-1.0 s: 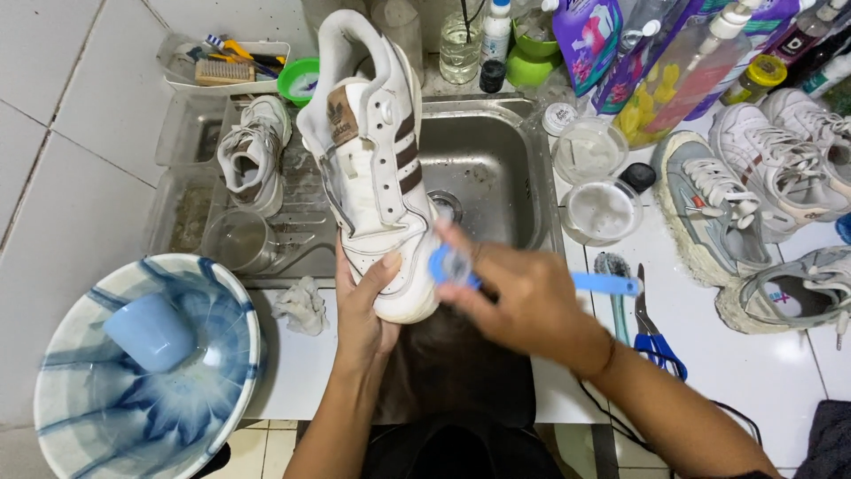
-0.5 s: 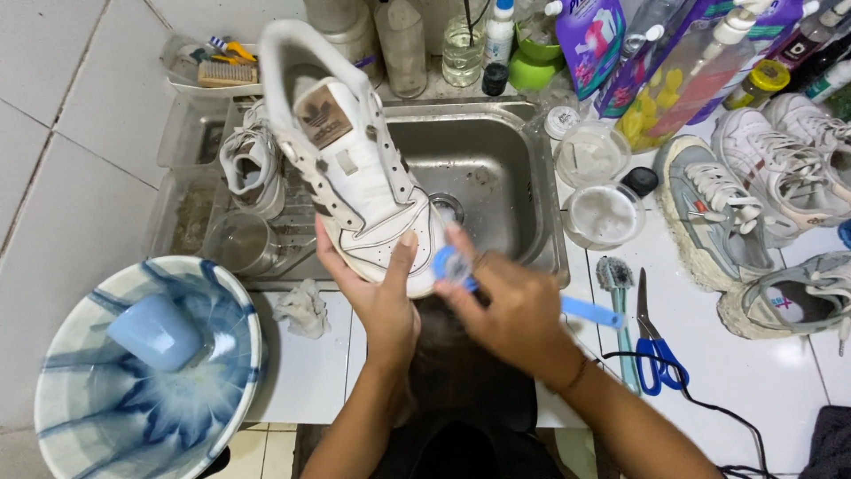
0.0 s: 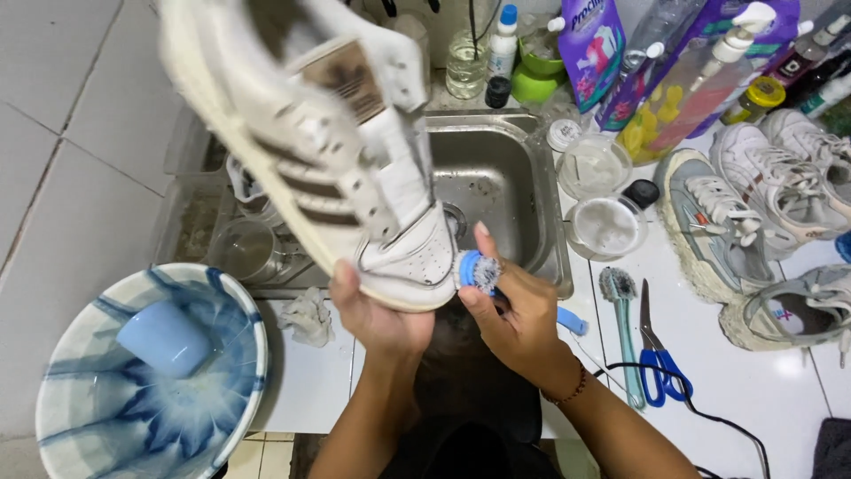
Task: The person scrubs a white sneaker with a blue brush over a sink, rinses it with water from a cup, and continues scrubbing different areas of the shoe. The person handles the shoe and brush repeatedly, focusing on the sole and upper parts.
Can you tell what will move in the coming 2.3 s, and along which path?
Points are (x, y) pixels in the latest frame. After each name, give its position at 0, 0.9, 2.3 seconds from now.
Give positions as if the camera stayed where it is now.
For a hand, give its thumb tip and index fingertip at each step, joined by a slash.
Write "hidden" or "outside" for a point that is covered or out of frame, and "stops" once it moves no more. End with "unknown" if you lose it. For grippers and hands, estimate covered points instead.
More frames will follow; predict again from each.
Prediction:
white sneaker with brown stripes: (332, 153) (414, 285) (427, 295)
blue round-headed scrub brush: (524, 297) (675, 194) (508, 255)
left hand: (332, 261)/(345, 200) (373, 290)/(396, 280) (400, 232)/(443, 210)
right hand: (456, 293)/(465, 240) (607, 181)/(614, 178) (466, 251)/(460, 239)

